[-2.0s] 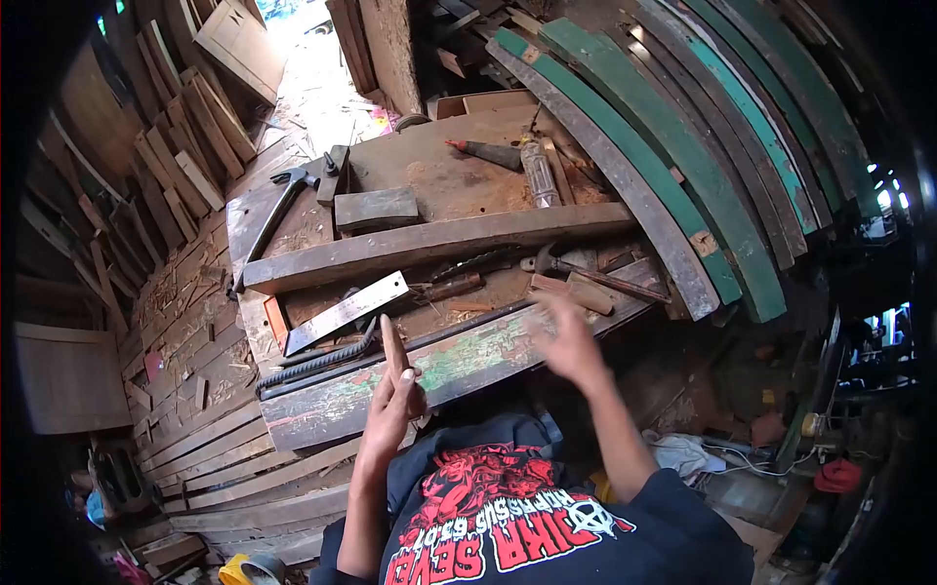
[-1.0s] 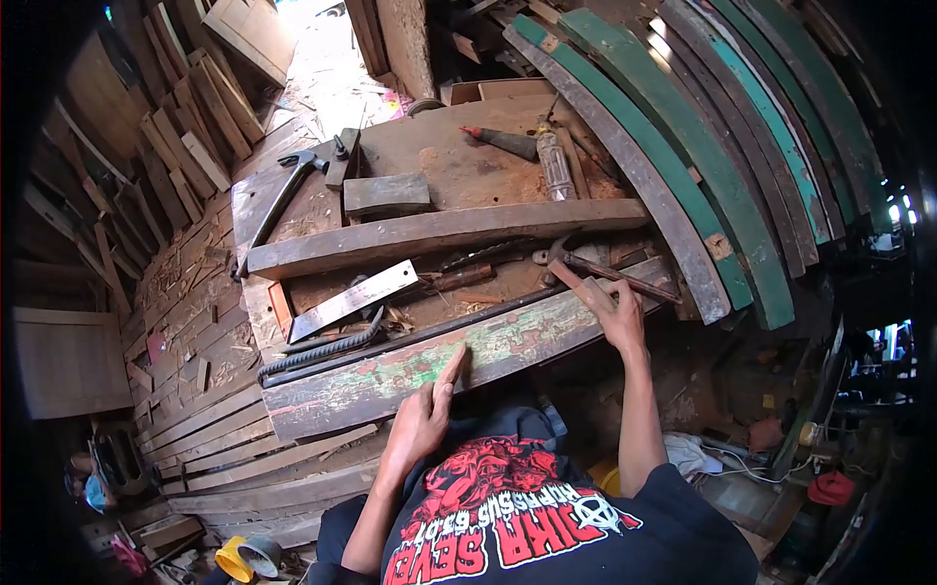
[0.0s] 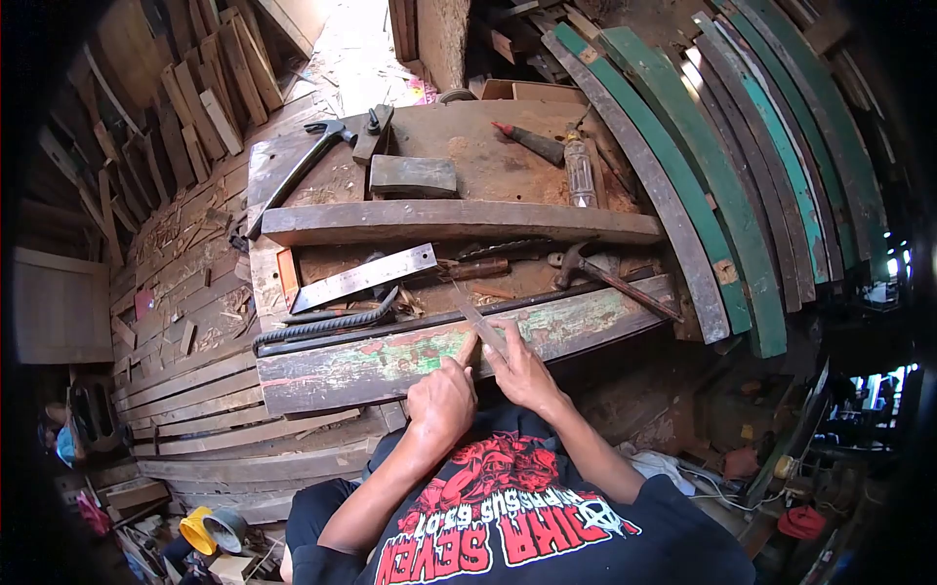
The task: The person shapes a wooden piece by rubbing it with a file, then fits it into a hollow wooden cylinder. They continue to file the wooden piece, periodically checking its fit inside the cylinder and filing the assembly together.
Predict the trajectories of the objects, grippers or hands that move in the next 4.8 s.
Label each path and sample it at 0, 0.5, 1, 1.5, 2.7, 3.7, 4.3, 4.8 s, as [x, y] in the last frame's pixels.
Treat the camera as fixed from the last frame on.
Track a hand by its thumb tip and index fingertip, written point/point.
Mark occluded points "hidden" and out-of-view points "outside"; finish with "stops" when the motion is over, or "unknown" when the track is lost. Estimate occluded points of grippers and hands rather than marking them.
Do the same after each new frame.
flat brown file: [482, 325] [474, 329] [468, 332] [470, 327] [460, 342] [466, 323] [460, 340] [460, 339]
left hand: [468, 371]/[448, 380] [456, 356]/[467, 373] [456, 356]/[472, 360] [455, 355]/[465, 356] stops
right hand: [489, 348]/[495, 324] [482, 344]/[485, 327] [478, 356]/[477, 323] [481, 347]/[477, 315] [477, 356]/[474, 329] [478, 339]/[478, 313] [477, 359]/[476, 332] [473, 361]/[473, 329]

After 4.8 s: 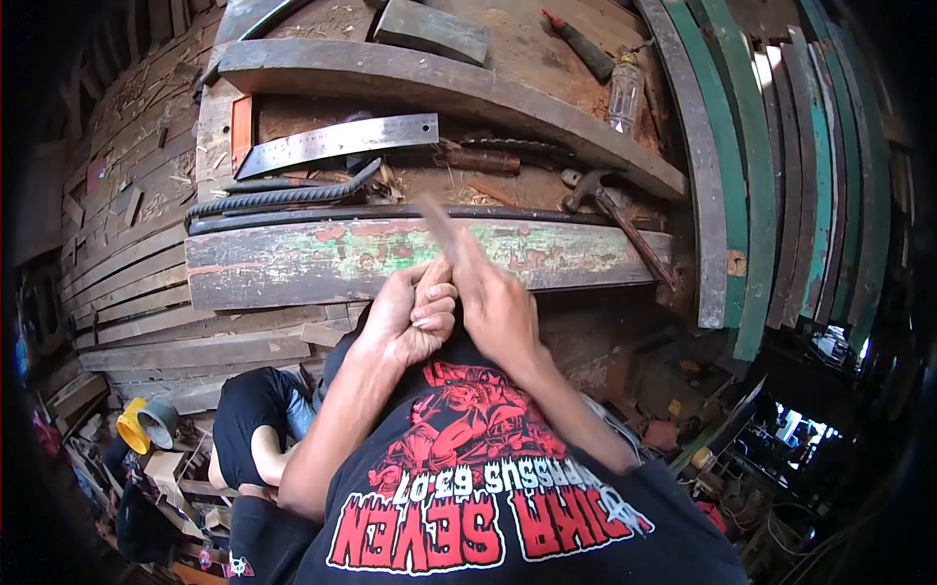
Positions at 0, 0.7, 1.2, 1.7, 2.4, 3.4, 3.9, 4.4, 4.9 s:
flat brown file: [449, 244] [453, 240] [455, 248] [452, 244] [457, 238] [437, 245] [431, 252] [448, 220] [454, 215]
right hand: [463, 277]/[470, 235] [468, 266]/[472, 228] [469, 279]/[475, 243] [466, 271]/[471, 232] [464, 254]/[470, 219] [459, 276]/[459, 239] [452, 282]/[456, 242] [461, 256]/[465, 223] [465, 247]/[470, 213]

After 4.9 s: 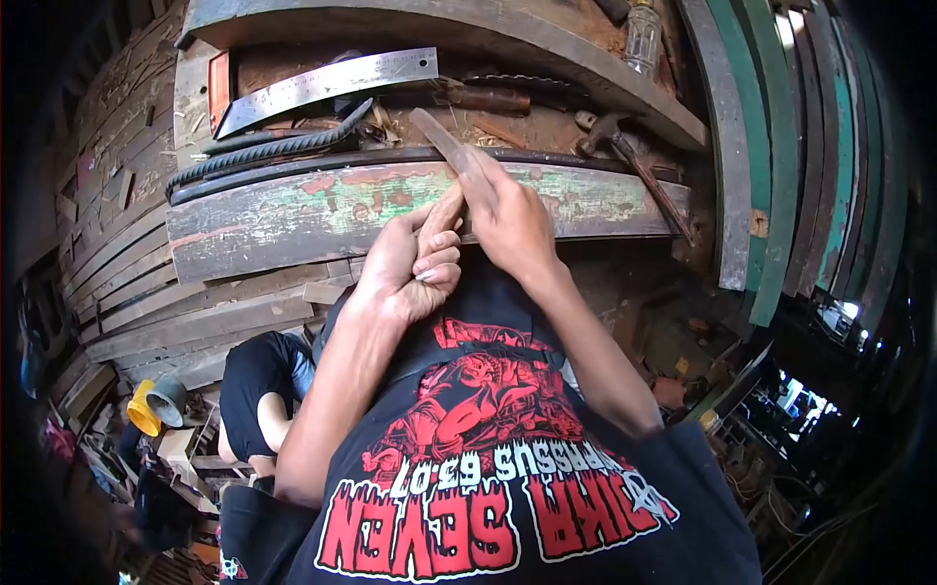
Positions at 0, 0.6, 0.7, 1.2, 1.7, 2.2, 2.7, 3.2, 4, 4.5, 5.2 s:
tapered wooden peg: [445, 211] [435, 218] [430, 221] [431, 217] [440, 218] [457, 217] [462, 209] [466, 213] [467, 219] [466, 220] [399, 218]
flat brown file: [457, 156] [449, 174] [437, 179] [437, 195] [456, 167] [465, 157] [466, 153] [463, 152] [468, 156] [462, 153] [599, 167]
left hand: [437, 210]/[453, 214] [432, 206]/[443, 207] [427, 212]/[446, 208] [426, 202]/[452, 194] [436, 204]/[449, 211] [444, 209]/[460, 226] [453, 205]/[455, 225] [454, 211]/[457, 226] [451, 214]/[461, 223] [450, 213]/[459, 227] [385, 207]/[423, 213]
right hand: [470, 193]/[475, 155] [467, 214]/[473, 169] [466, 224]/[468, 177] [456, 228]/[460, 177] [467, 202]/[474, 170] [483, 191]/[486, 160] [483, 182]/[487, 152] [485, 187]/[488, 153] [485, 191]/[489, 157] [486, 198]/[490, 158] [602, 192]/[584, 181]

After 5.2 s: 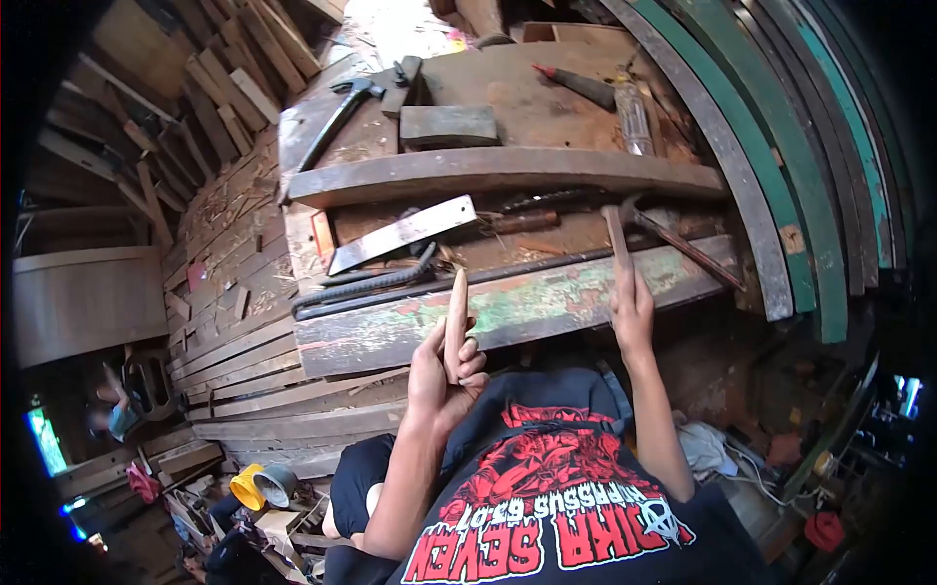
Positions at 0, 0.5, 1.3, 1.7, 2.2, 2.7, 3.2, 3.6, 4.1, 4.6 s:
tapered wooden peg: [455, 325] [413, 338] [258, 407] [309, 306] [328, 330] [423, 310] [519, 301] [507, 344] [501, 351] [511, 352]
flat brown file: [619, 252] [606, 252] [564, 252] [578, 242] [589, 250] [662, 232] [671, 221] [623, 224] [589, 243] [589, 242]
left hand: [445, 318]/[472, 320] [389, 337]/[432, 328] [210, 403]/[319, 368] [271, 281]/[314, 244] [283, 250]/[321, 283] [381, 230]/[394, 226] [450, 276]/[460, 273] [448, 341]/[454, 352] [456, 364]/[464, 349] [479, 368]/[489, 352]
right hand: [626, 273]/[612, 267] [614, 273]/[604, 270] [571, 270]/[570, 258] [586, 260]/[584, 251] [598, 270]/[596, 261] [672, 256]/[670, 243] [684, 240]/[677, 232] [639, 237]/[632, 227] [605, 255]/[597, 238] [608, 254]/[601, 238]

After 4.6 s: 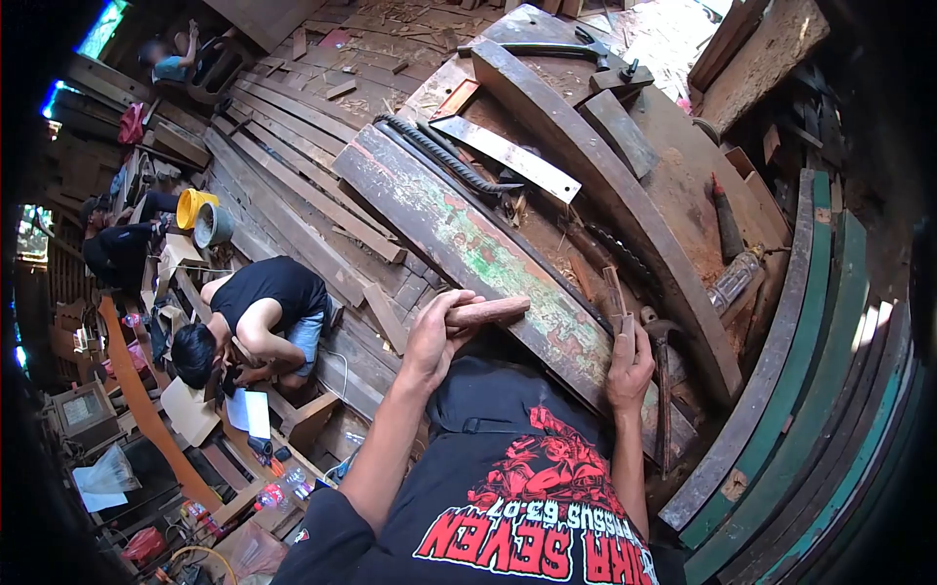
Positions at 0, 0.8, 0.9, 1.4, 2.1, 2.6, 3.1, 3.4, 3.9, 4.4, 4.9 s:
tapered wooden peg: [485, 312] [509, 330] [515, 331] [528, 334] [525, 340] [527, 336] [529, 335] stops
flat brown file: [619, 312] [631, 311] [634, 309] [639, 313] [553, 313] [544, 318] [546, 308] [547, 315] [547, 296] [545, 292] [559, 310]
left hand: [451, 293]/[471, 293] [519, 334]/[527, 308] [527, 333]/[529, 309] [533, 356]/[525, 330] [525, 359]/[529, 327] [530, 336]/[539, 341] [530, 328]/[539, 328] [536, 323]/[539, 326] [535, 325]/[540, 325] [536, 322]/[540, 321] [539, 318]/[549, 320]
right hand: [623, 333]/[629, 319] [632, 333]/[636, 318] [632, 332]/[636, 315] [638, 337]/[643, 321] [570, 342]/[576, 319] [563, 347]/[570, 323] [558, 336]/[569, 299] [558, 347]/[570, 313] [557, 327]/[568, 302] [558, 323]/[567, 297] [572, 340]/[579, 320]

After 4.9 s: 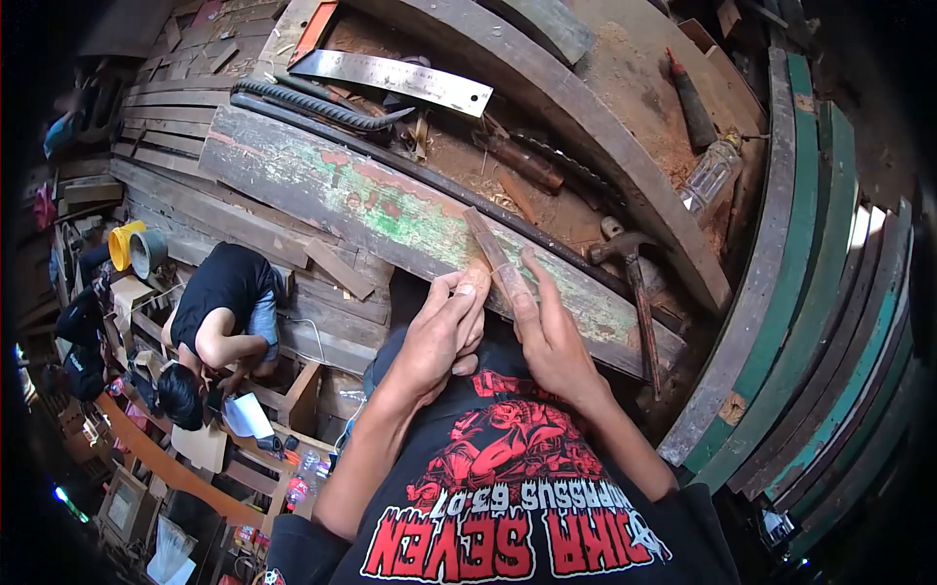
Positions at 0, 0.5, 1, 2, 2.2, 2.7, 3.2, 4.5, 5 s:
tapered wooden peg: [471, 300] [475, 298] [465, 293] [450, 296] [445, 289] [433, 290] [441, 290] [389, 241] [385, 231]
flat brown file: [496, 259] [480, 225] [478, 223] [475, 256] [460, 227] [447, 225] [432, 257] [580, 235] [557, 231]
left hand: [470, 285]/[486, 276] [464, 280]/[488, 286] [457, 272]/[478, 287] [451, 272]/[464, 284] [442, 264]/[466, 273] [434, 306]/[436, 299] [439, 308]/[435, 311] [326, 243]/[336, 237] [307, 263]/[316, 249]
right hand: [520, 296]/[526, 262] [501, 264]/[509, 243] [496, 261]/[504, 237] [497, 292]/[510, 268] [476, 257]/[491, 233] [468, 259]/[486, 232] [468, 292]/[473, 266] [590, 262]/[586, 250] [572, 259]/[574, 244]

